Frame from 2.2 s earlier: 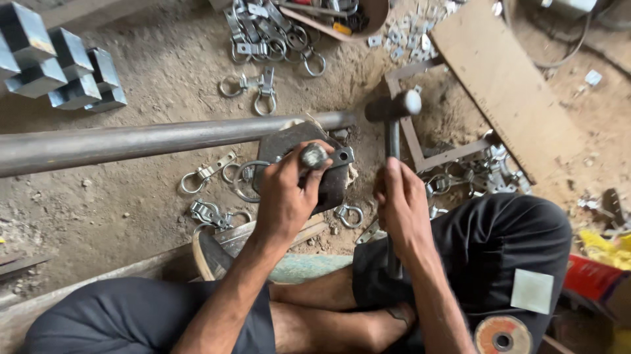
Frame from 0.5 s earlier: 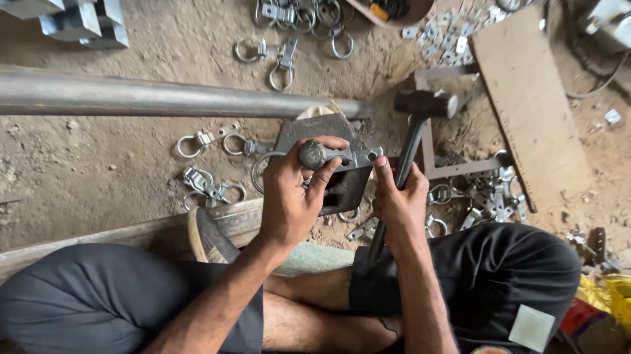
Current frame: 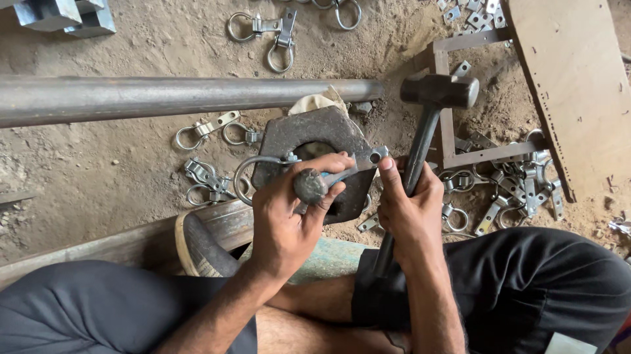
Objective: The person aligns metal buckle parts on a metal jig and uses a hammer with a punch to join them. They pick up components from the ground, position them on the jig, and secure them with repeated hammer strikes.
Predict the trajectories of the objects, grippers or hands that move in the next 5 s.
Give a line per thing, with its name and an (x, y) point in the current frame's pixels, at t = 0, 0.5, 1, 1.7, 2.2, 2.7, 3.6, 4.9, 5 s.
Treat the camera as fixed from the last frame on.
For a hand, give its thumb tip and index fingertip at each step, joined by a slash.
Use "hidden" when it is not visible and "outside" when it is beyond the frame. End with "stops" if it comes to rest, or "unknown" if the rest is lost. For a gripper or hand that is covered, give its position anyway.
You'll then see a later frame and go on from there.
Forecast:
short-handled sledge hammer: (424, 138) (423, 138) (430, 155) outside (475, 203) (426, 137) (430, 128) (424, 259) (456, 242)
steel chisel punch: (325, 180) (331, 180) (341, 184) (375, 175) (329, 170) (310, 169) (327, 169) (369, 170) (373, 173)
metal buckle strap with large ring: (315, 165) (316, 165) (305, 186) (278, 234) (278, 234) (307, 182) (316, 167) (310, 199) (310, 199)
left hand: (343, 184)/(339, 165) (347, 181)/(345, 164) (355, 191)/(358, 170) (374, 187)/(369, 169) (348, 172)/(348, 159) (329, 171)/(325, 152) (343, 170)/(342, 150) (377, 185)/(373, 172) (371, 181)/(370, 165)
right hand: (386, 160)/(391, 176) (386, 159)/(389, 173) (397, 173)/(399, 193) outside (426, 235)/(413, 220) (382, 161)/(387, 172) (388, 158)/(391, 171) (414, 317)/(410, 303) (458, 285)/(430, 303)

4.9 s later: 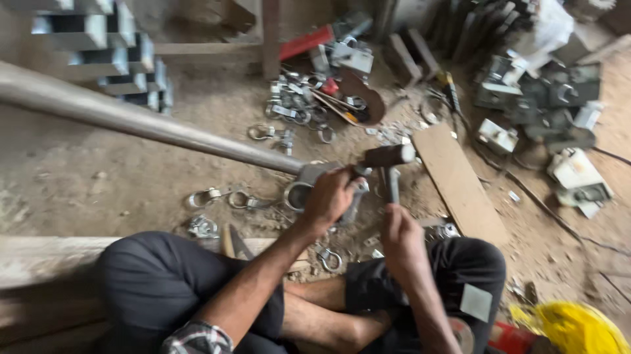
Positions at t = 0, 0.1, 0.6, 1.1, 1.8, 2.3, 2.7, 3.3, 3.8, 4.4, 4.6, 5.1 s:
short-handled sledge hammer: (391, 182) (402, 188) (402, 169) (387, 158) (391, 164) (536, 177) (400, 186) (388, 163) (385, 159) (408, 189) (552, 191) (431, 178)
steel chisel punch: (355, 175) (356, 178) (330, 160) (343, 154) (350, 163) (358, 168) (353, 169) (336, 155) (347, 154) (356, 167) (360, 169) (343, 164)
metal buckle strap with large ring: (314, 194) (314, 194) (314, 194) (328, 176) (330, 173) (323, 189) (323, 189) (337, 171) (347, 152) (328, 184) stops
left hand: (360, 181)/(357, 178) (356, 181)/(354, 175) (342, 163)/(342, 158) (354, 155)/(351, 151) (356, 166)/(353, 156) (359, 174)/(355, 169) (364, 173)/(357, 169) (350, 156)/(349, 152) (357, 156)/(355, 151) (362, 172)/(357, 165) (364, 175)/(359, 167) (355, 164)/(354, 159)
right hand: (390, 205)/(385, 219) (405, 210)/(393, 231) (383, 179)/(382, 189) (367, 168)/(370, 180) (375, 175)/(374, 189) (492, 219)/(483, 209) (411, 214)/(389, 229) (372, 172)/(371, 183) (368, 170)/(369, 182) (403, 218)/(394, 229) (487, 232)/(479, 225) (420, 196)/(407, 208)

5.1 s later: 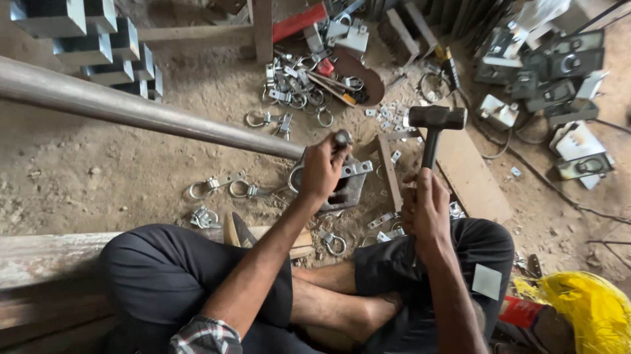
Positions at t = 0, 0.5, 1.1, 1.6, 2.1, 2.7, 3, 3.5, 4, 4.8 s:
short-handled sledge hammer: (431, 152) (387, 138) (389, 135) (389, 134) (392, 133) (394, 131) (394, 135) (408, 168) (456, 188) (401, 175)
steel chisel punch: (339, 144) (336, 141) (343, 141) (346, 144) (339, 141) (342, 142) (346, 144) (351, 147) (361, 159) (329, 133)
metal buckle strap with large ring: (338, 172) (336, 136) (341, 138) (339, 143) (337, 144) (330, 147) (327, 153) (317, 166) stops
left hand: (351, 143)/(350, 138) (347, 143)/(346, 138) (350, 143)/(348, 138) (358, 146)/(354, 138) (351, 142)/(346, 136) (353, 145)/(348, 139) (358, 146)/(353, 140) (359, 153)/(351, 146) (366, 163)/(360, 153) (344, 135)/(342, 130)
right hand: (420, 172)/(406, 185) (367, 149)/(372, 162) (367, 147)/(372, 159) (367, 146)/(373, 160) (369, 144)/(377, 159) (370, 144)/(379, 158) (370, 146)/(380, 160) (403, 190)/(390, 207) (403, 205)/(403, 206) (403, 191)/(387, 202)

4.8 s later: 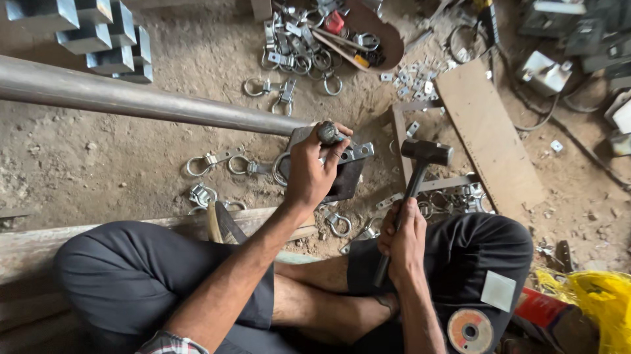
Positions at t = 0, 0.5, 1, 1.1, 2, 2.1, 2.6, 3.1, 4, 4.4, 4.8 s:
short-handled sledge hammer: (414, 182) (411, 174) (438, 157) (434, 168) (413, 204) (427, 216) (397, 210) (397, 198) stops
steel chisel punch: (331, 137) (341, 139) (349, 146) (354, 151) (364, 157) (370, 150) (327, 135) (329, 135) (336, 132) (346, 136) (356, 141)
metal buckle strap with large ring: (330, 159) (327, 152) (322, 152) (316, 157) (317, 179) (317, 179) (320, 158) (322, 148) (330, 140) (335, 140) (330, 148)
left hand: (348, 139)/(346, 133) (356, 142)/(353, 137) (359, 152)/(355, 141) (360, 156)/(359, 144) (374, 161)/(369, 150) (368, 155)/(363, 146) (342, 137)/(342, 132) (340, 140)/(341, 136) (347, 135)/(346, 131) (360, 139)/(356, 133) (364, 146)/(361, 134)
right hand: (414, 200)/(396, 211) (408, 193)/(392, 205) (431, 169)/(413, 173) (430, 179)/(415, 183) (415, 217)/(406, 234) (429, 220)/(413, 242) (403, 208)/(385, 198) (403, 201)/(384, 196) (404, 200)/(382, 195) (403, 199)/(380, 195) (403, 204)/(381, 203)

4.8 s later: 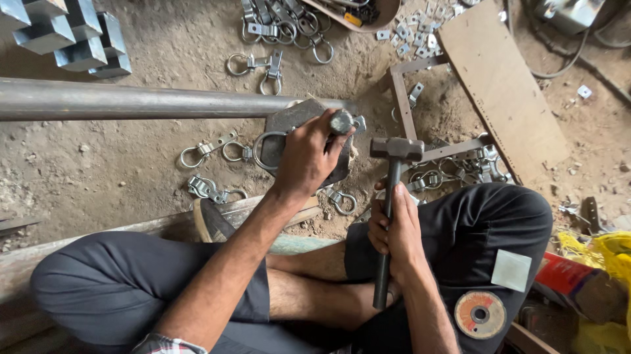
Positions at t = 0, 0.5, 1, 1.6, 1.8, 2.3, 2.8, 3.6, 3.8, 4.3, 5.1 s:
short-handled sledge hammer: (393, 182) (402, 179) (516, 130) (424, 227) (404, 235) (393, 227) (389, 228) (407, 167) (414, 223) (405, 226) (403, 217)
steel chisel punch: (339, 125) (344, 127) (355, 134) (331, 128) (305, 109) (313, 111) (329, 114) (352, 131) (319, 122) (320, 130) (318, 133)
metal buckle strap with large ring: (308, 138) (289, 161) (289, 161) (289, 161) (289, 161) (304, 143) (303, 144) (325, 160) (325, 160) (314, 147) (305, 139)
left hand: (349, 129)/(345, 116) (350, 134)/(345, 120) (359, 136)/(353, 127) (344, 126)/(345, 123) (321, 112)/(319, 110) (329, 114)/(327, 112) (339, 117)/(336, 108) (342, 130)/(346, 114) (330, 119)/(332, 115) (328, 131)/(332, 128) (334, 137)/(336, 132)
right hand: (397, 187)/(375, 188) (402, 185)/(380, 183) (454, 165)/(466, 165) (434, 236)/(410, 249) (408, 239)/(387, 249) (398, 227)/(381, 240) (391, 227)/(376, 243) (427, 184)/(410, 186) (422, 233)/(400, 250) (410, 227)/(390, 240) (409, 221)/(389, 237)

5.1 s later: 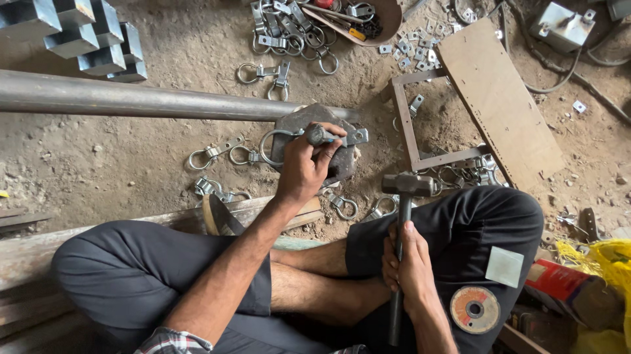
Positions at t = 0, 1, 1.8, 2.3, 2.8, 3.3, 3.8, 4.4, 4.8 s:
short-handled sledge hammer: (404, 219) outside (409, 228) (404, 217) (403, 218) (518, 158) (411, 206) (392, 218) (394, 216)
steel chisel punch: (324, 137) (358, 143) (310, 118) (324, 127) (339, 129) (352, 131) (346, 126) (319, 117) (322, 117)
metal buckle strap with large ring: (314, 141) (284, 171) (284, 171) (306, 140) (310, 141) (312, 148) (312, 148) (312, 148) (314, 139)
left hand: (340, 140)/(341, 136) (357, 146)/(357, 136) (328, 121)/(327, 119) (339, 128)/(337, 125) (349, 134)/(348, 124) (356, 136)/(352, 128) (356, 130)/(354, 122) (336, 120)/(334, 117) (338, 121)/(336, 116)
right hand: (410, 223)/(391, 239) (500, 211)/(483, 205) (415, 230)/(395, 242) (410, 223)/(391, 236) (408, 222)/(390, 240) (477, 203)/(466, 210) (411, 222)/(396, 238) (396, 224)/(380, 237) (398, 221)/(382, 236)

